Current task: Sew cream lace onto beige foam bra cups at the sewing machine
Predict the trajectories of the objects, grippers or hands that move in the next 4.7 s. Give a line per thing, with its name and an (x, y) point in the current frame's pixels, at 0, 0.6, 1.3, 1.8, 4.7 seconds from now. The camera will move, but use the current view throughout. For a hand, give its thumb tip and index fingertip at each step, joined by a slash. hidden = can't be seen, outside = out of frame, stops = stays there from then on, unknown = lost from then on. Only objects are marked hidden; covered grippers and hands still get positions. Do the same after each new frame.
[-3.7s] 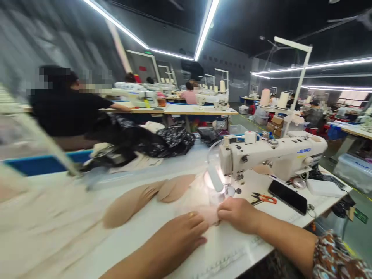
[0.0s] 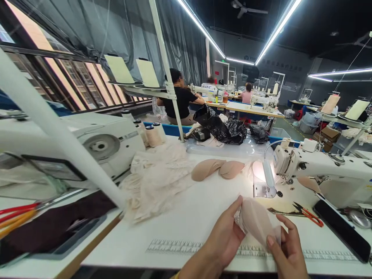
beige foam bra cup with cream lace attached: (257, 221) (260, 219) (264, 222) (264, 216) (264, 193)
left hand: (244, 195)/(249, 199) (253, 200)/(257, 202) (251, 232)/(254, 241) (245, 213)/(258, 224) (255, 202)/(257, 204)
right hand: (271, 236)/(273, 214) (274, 231)/(279, 214) (270, 206)/(268, 215) (276, 201)/(270, 206) (284, 199)/(275, 194)

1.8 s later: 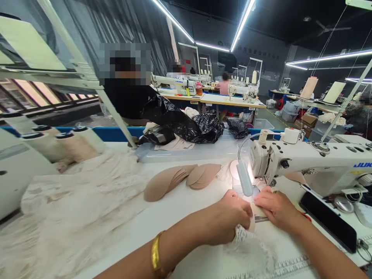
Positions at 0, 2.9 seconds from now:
beige foam bra cup with cream lace attached: (249, 226) (248, 198)
left hand: (225, 229)/(241, 239) (238, 211)/(240, 213)
right hand: (262, 203)/(256, 210) (270, 199)/(260, 195)

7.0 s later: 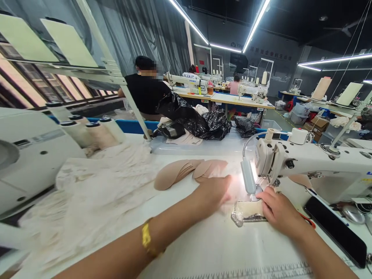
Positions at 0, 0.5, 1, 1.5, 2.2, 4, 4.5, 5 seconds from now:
beige foam bra cup with cream lace attached: (234, 188) (227, 187) (226, 188) (229, 186) (212, 213) outside hidden hidden
cream lace piece: hidden hidden hidden hidden hidden hidden (114, 199) (151, 210)
orange thread snips: (309, 222) (309, 222) (309, 222) (309, 222) (288, 214) hidden hidden hidden
left hand: (228, 198)/(227, 198) (238, 214)/(239, 217) unknown
right hand: (266, 202)/(257, 202) (265, 203)/(256, 203) (265, 204)/(256, 206) (265, 203)/(257, 203) (286, 213)/(283, 206) outside unknown

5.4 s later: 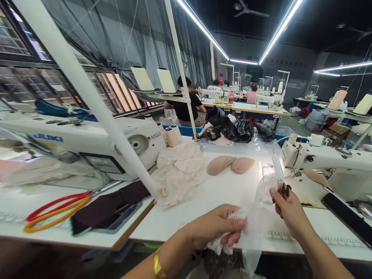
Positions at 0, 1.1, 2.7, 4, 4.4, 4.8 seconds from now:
cream lace piece: (256, 217) (262, 213) (251, 214) (246, 179) (268, 196) (243, 186)
beige foam bra cup: hidden hidden (222, 164) (264, 195) (268, 196) (269, 196)
orange thread snips: (285, 191) (287, 204) (311, 214) stops
left hand: (248, 220)/(245, 234) (235, 185)/(235, 167) (223, 159)/(227, 160) (260, 199)/(257, 201) (263, 197)/(259, 204) (264, 196)/(262, 202)
right hand: (271, 189)/(274, 194) (292, 207)/(292, 209) (263, 190)/(266, 198) (271, 197)/(268, 202) (282, 198)/(272, 201) (280, 198)/(271, 200)

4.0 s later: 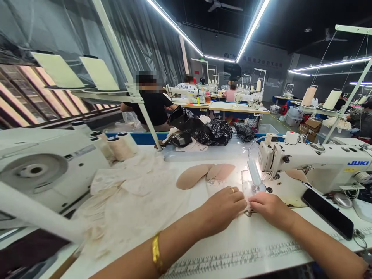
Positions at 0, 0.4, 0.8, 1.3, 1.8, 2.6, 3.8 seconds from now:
cream lace piece: (224, 188) (250, 204) (221, 199) (219, 197) (230, 185) (231, 184) (232, 223)
beige foam bra cup: (245, 203) (250, 204) (251, 204) (252, 203) (255, 201) (254, 201) (241, 218)
left hand: (240, 210)/(237, 213) (244, 206)/(240, 215) (245, 205)/(244, 212) (248, 203)/(250, 206) (253, 197)/(249, 201) (252, 194)/(249, 197) (231, 247)/(243, 252)
right hand: (253, 205)/(250, 210) (265, 203)/(255, 208) (263, 205)/(252, 209) (261, 204)/(252, 204) (264, 199)/(258, 201) (263, 198)/(259, 201) (251, 223)/(256, 201)

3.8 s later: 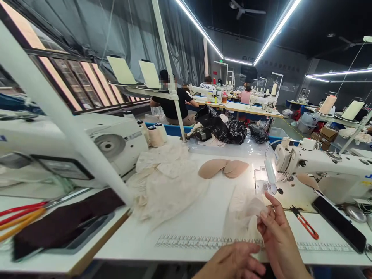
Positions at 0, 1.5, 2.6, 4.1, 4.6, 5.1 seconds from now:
cream lace piece: (245, 213) (261, 230) (258, 233) (259, 225) (260, 231) (258, 232)
beige foam bra cup: (254, 211) (268, 235) (262, 237) (265, 230) (269, 235) (267, 236)
left hand: (246, 232)/(254, 241) (259, 216)/(261, 219) (262, 213)/(266, 210) (252, 206)/(253, 205) (257, 217)/(261, 214) (257, 212)/(260, 214)
right hand: (264, 216)/(267, 198) (273, 237)/(274, 215) (275, 225)/(274, 221) (282, 248)/(282, 213) (284, 256)/(283, 215) (280, 256)/(282, 218)

